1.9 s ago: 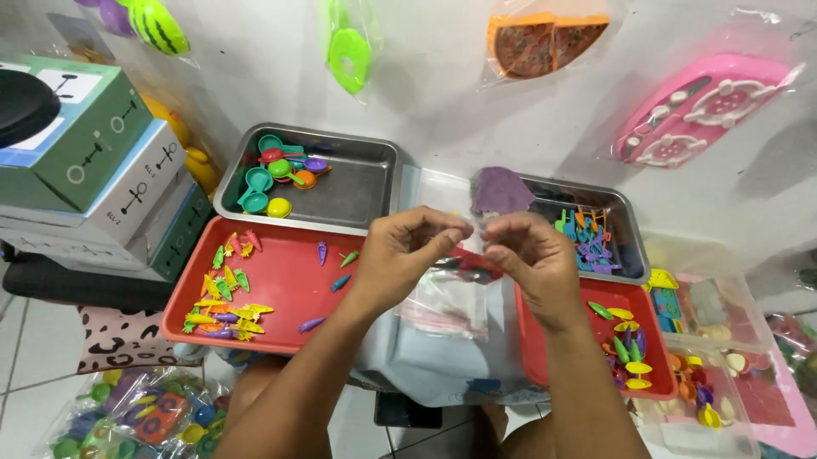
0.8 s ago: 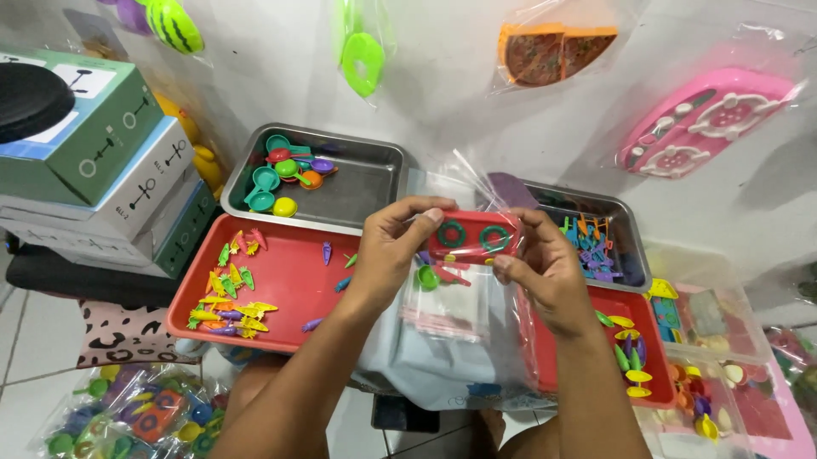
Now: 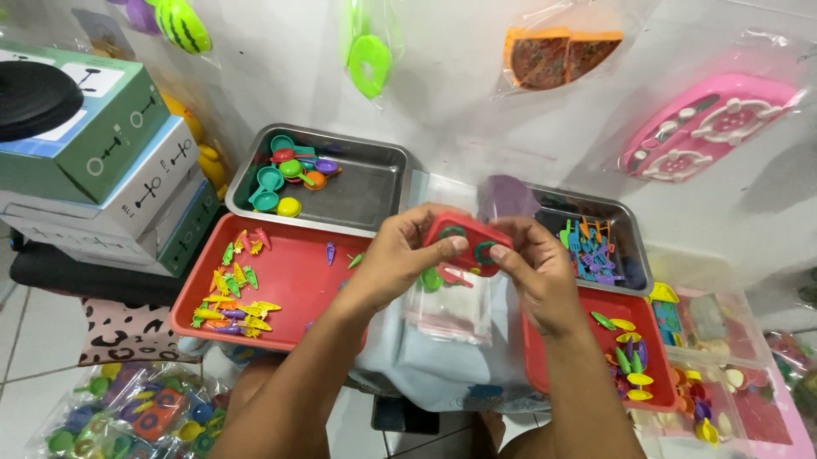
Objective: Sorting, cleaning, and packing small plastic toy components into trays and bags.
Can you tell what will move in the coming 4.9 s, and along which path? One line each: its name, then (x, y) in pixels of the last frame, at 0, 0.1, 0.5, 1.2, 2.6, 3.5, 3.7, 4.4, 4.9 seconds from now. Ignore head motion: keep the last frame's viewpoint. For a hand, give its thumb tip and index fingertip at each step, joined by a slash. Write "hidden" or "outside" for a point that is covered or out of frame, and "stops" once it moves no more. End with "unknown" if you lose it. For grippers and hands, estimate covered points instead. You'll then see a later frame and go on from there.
red toy stove: (467, 245) (472, 243) (468, 224) (471, 245) (470, 268) (488, 261) (482, 268) (458, 274) (488, 240)
clear plastic bag: (477, 217) (482, 197) (471, 178) (473, 205) (484, 198) (517, 198) (509, 202) (469, 180) (589, 174)
left hand: (466, 245)/(466, 216) (463, 237)/(464, 217) (467, 239)/(460, 200) (459, 225)/(469, 212) (465, 236)/(476, 222) (472, 243)/(483, 231) (474, 248)/(483, 240) (457, 223)/(461, 201) (474, 264)/(471, 228)
right hand: (496, 254)/(497, 224) (493, 263)/(508, 211) (485, 259)/(518, 195) (495, 254)/(495, 238) (501, 248)/(494, 235) (510, 241)/(515, 232) (508, 248)/(511, 240) (482, 261)/(482, 248) (513, 243)/(520, 223)

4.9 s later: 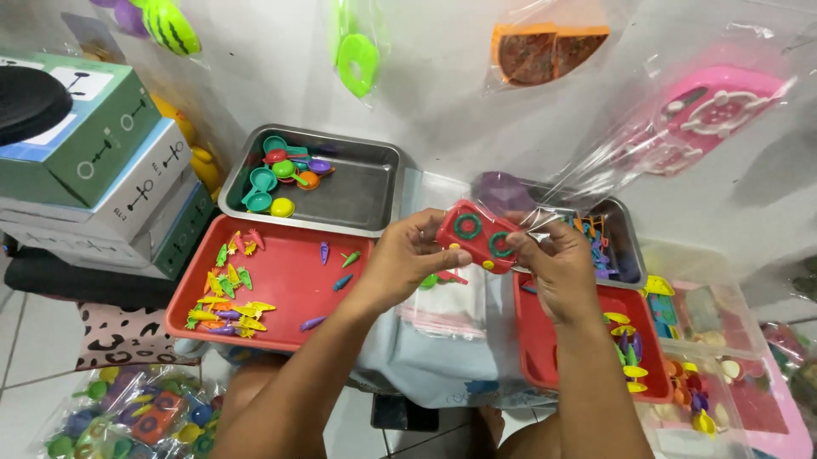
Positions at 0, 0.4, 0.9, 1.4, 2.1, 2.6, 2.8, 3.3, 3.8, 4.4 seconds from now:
red toy stove: (483, 236) (488, 238) (483, 216) (482, 225) (470, 258) (444, 279) (419, 254) (404, 244) (412, 243) (418, 257)
clear plastic bag: (581, 168) (564, 151) (552, 132) (532, 145) (510, 150) (453, 176) (437, 162) (423, 156) (418, 149) (442, 165)
pinkish-red toy utensils: (451, 277) (451, 277) (451, 277) (451, 277) (451, 277) (451, 277) (451, 277) (451, 277) (445, 266) (500, 235)
left hand: (468, 260)/(466, 224) (472, 266)/(468, 234) (445, 217)/(449, 203) (449, 236)/(451, 229) (464, 249)/(473, 232) (431, 210)/(447, 189) (397, 186)/(414, 170) (382, 176)/(399, 164) (383, 175)/(404, 164) (407, 183)/(424, 172)
right hand: (508, 238)/(514, 219) (521, 231)/(523, 217) (500, 236)/(508, 213) (503, 249)/(512, 216) (504, 245)/(499, 235) (465, 268)/(461, 255) (480, 250)/(477, 212) (475, 293)/(472, 283) (475, 291)/(471, 285) (540, 234)/(537, 226)

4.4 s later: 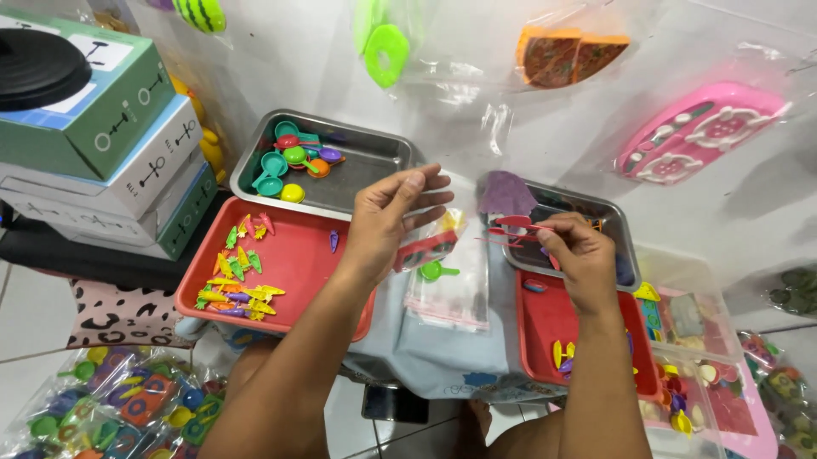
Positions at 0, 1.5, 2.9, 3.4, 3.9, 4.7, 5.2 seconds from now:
red toy stove: (425, 250) (455, 284) (474, 298) (473, 256) (482, 275) stops
clear plastic bag: (453, 159) (517, 233) (528, 234) (514, 214) (526, 200) (551, 166) (554, 178)
pinkish-red toy utensils: (517, 229) (604, 206) (651, 231) (545, 200) (534, 222) (531, 229) (529, 228)
left hand: (418, 176)/(435, 165) (484, 244)/(491, 233) (489, 242)/(497, 230) (486, 264)/(487, 233) (485, 261)/(486, 251) (489, 285)/(491, 260) (484, 292)/(491, 250)
right hand: (540, 233)/(538, 225) (620, 211)/(617, 203) (558, 228)/(605, 168) (539, 216)/(545, 205) (523, 213)/(524, 207) (510, 240)/(515, 224) (502, 236)/(514, 220)

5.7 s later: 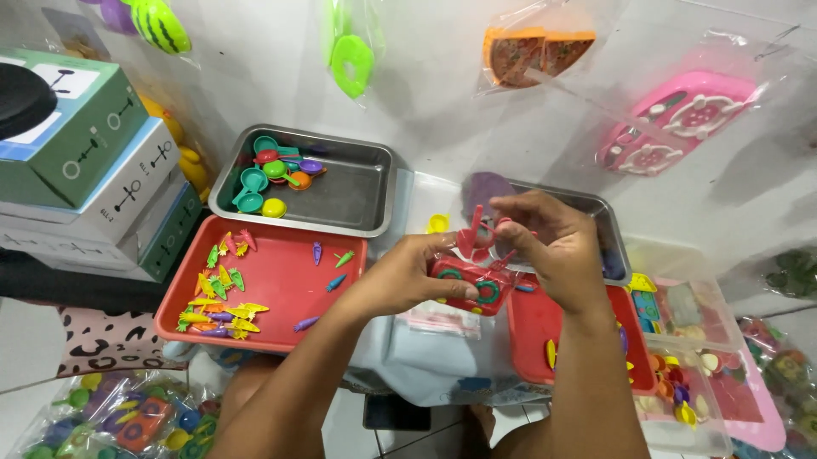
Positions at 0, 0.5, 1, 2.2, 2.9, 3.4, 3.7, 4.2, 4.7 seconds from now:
red toy stove: (470, 284) (470, 283) (471, 280) (464, 257) (421, 293) (386, 251) (391, 256) (388, 262) (390, 267)
clear plastic bag: (536, 172) (538, 209) (549, 180) (526, 247) (449, 225) (396, 180) (382, 181) (388, 188) (393, 190)
pinkish-red toy utensils: (485, 238) (484, 244) (484, 248) (477, 253) (427, 287) (394, 238) (396, 245) (396, 250) (401, 253)
left hand: (470, 300)/(480, 254) (472, 294)/(467, 245) (474, 297)/(473, 227) (474, 291)/(477, 255) (448, 229)/(449, 210) (368, 182)/(371, 179) (367, 182)/(370, 180) (372, 185)/(375, 180) (384, 189)/(387, 181)
right hand: (497, 225)/(495, 204) (489, 235)/(496, 222) (490, 229)/(489, 217) (516, 205)/(511, 207) (456, 232)/(451, 233) (449, 265)/(445, 262) (451, 287)/(442, 277) (457, 284)/(456, 281) (444, 225)/(449, 208)

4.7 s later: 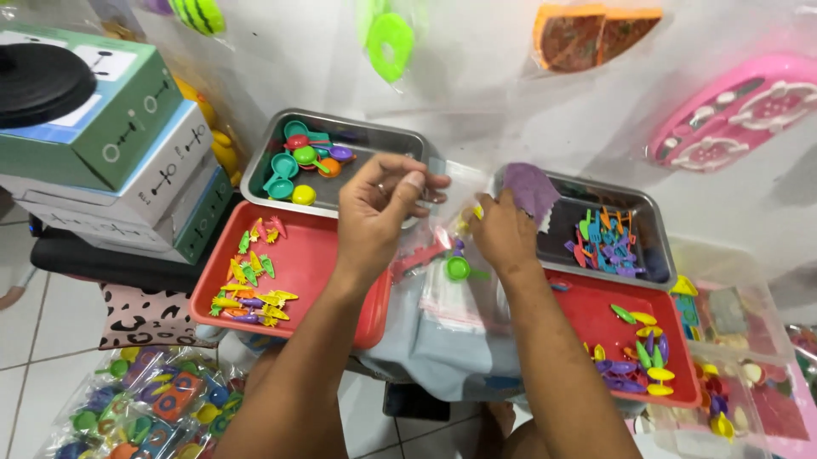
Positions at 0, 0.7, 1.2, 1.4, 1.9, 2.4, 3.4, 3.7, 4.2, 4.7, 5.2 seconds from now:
red toy stove: (420, 259) (440, 261) (455, 280) (452, 288) (456, 284) (461, 277) (500, 302) (504, 279) (491, 258) (432, 199) (463, 244)
clear plastic bag: (428, 179) (502, 211) (509, 235) (501, 241) (500, 236) (496, 217) (562, 235) (541, 162) (543, 140) (440, 100) (519, 134)
pinkish-red toy utensils: (433, 245) hidden hidden hidden hidden hidden hidden (500, 252) (472, 213) (442, 170) (478, 224)
yellow toy pot: (476, 212) (613, 169) (569, 218) (541, 224) (521, 231) (500, 207) (527, 266) (511, 218) (489, 219) (404, 162) (447, 211)
green toy pan: (460, 269) (460, 269) (460, 269) hidden hidden hidden hidden hidden hidden (454, 266) (561, 218)
left hand: (418, 177)/(421, 169) (476, 220)/(480, 209) (495, 242)/(500, 227) (503, 254)/(504, 229) (506, 254)/(507, 226) (498, 235)/(494, 192) (484, 311)/(502, 282) (500, 286)/(510, 248) (486, 251)/(488, 223) (425, 175)/(421, 157) (459, 232)/(459, 212)
right hand: (472, 217)/(477, 199) (635, 182)/(655, 164) (559, 236)/(569, 212) (541, 237)/(551, 216) (518, 250)/(525, 242) (522, 207)/(525, 195) (654, 162)/(645, 152) (524, 227)/(534, 180) (520, 207)/(521, 202) (476, 275)/(475, 267) (594, 209)/(594, 201)

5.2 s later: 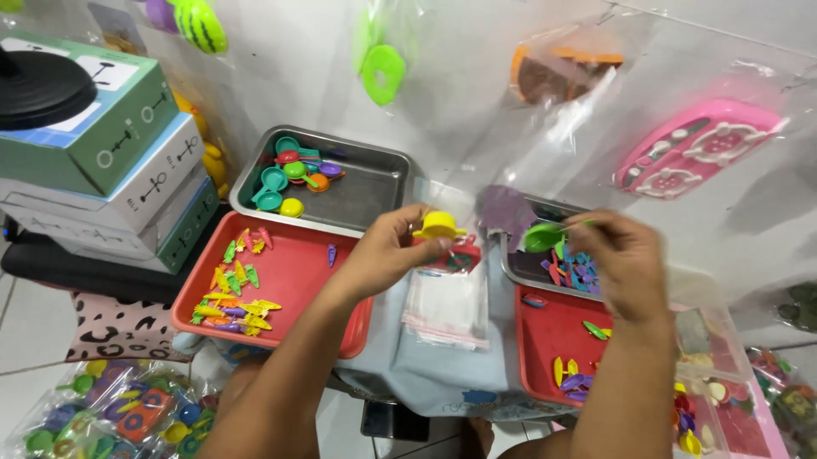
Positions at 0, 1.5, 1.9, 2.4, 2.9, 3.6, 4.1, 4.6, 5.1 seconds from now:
red toy stove: (452, 259) (471, 287) (474, 296) (467, 299) (466, 284) (462, 277) (413, 231) (423, 238) (468, 286)
clear plastic bag: (504, 159) (566, 252) (562, 247) (550, 236) (550, 192) (509, 172) (432, 135) (424, 135) (558, 247)
pinkish-red toy utensils: (466, 241) (489, 278) (493, 284) (489, 285) hidden hidden hidden hidden hidden
yellow toy pot: (438, 226) (468, 270) (473, 269) (472, 265) (469, 245) (449, 242) (384, 202) (397, 206) (465, 272)
green toy pan: (544, 237) (629, 244) (583, 246) (569, 236) (494, 256) (482, 247) (420, 193) (434, 202) (490, 279)
pair of purple toy eggplants: hidden hidden hidden hidden hidden hidden (437, 263) (462, 256) (704, 227)
left hand: (448, 248)/(449, 229) (468, 291)/(478, 274) (476, 288)/(485, 276) (473, 285)/(479, 271) (472, 268)/(474, 254) (468, 261)/(472, 230) (412, 204)/(408, 182) (424, 214)/(419, 191) (478, 294)/(486, 272)
right hand: (574, 230)/(574, 223) (678, 248)/(679, 235) (688, 221)/(657, 195) (616, 209)/(622, 200) (542, 237)/(538, 206) (501, 238)/(501, 227) (441, 257)/(453, 240) (467, 260)/(465, 248) (695, 241)/(718, 224)

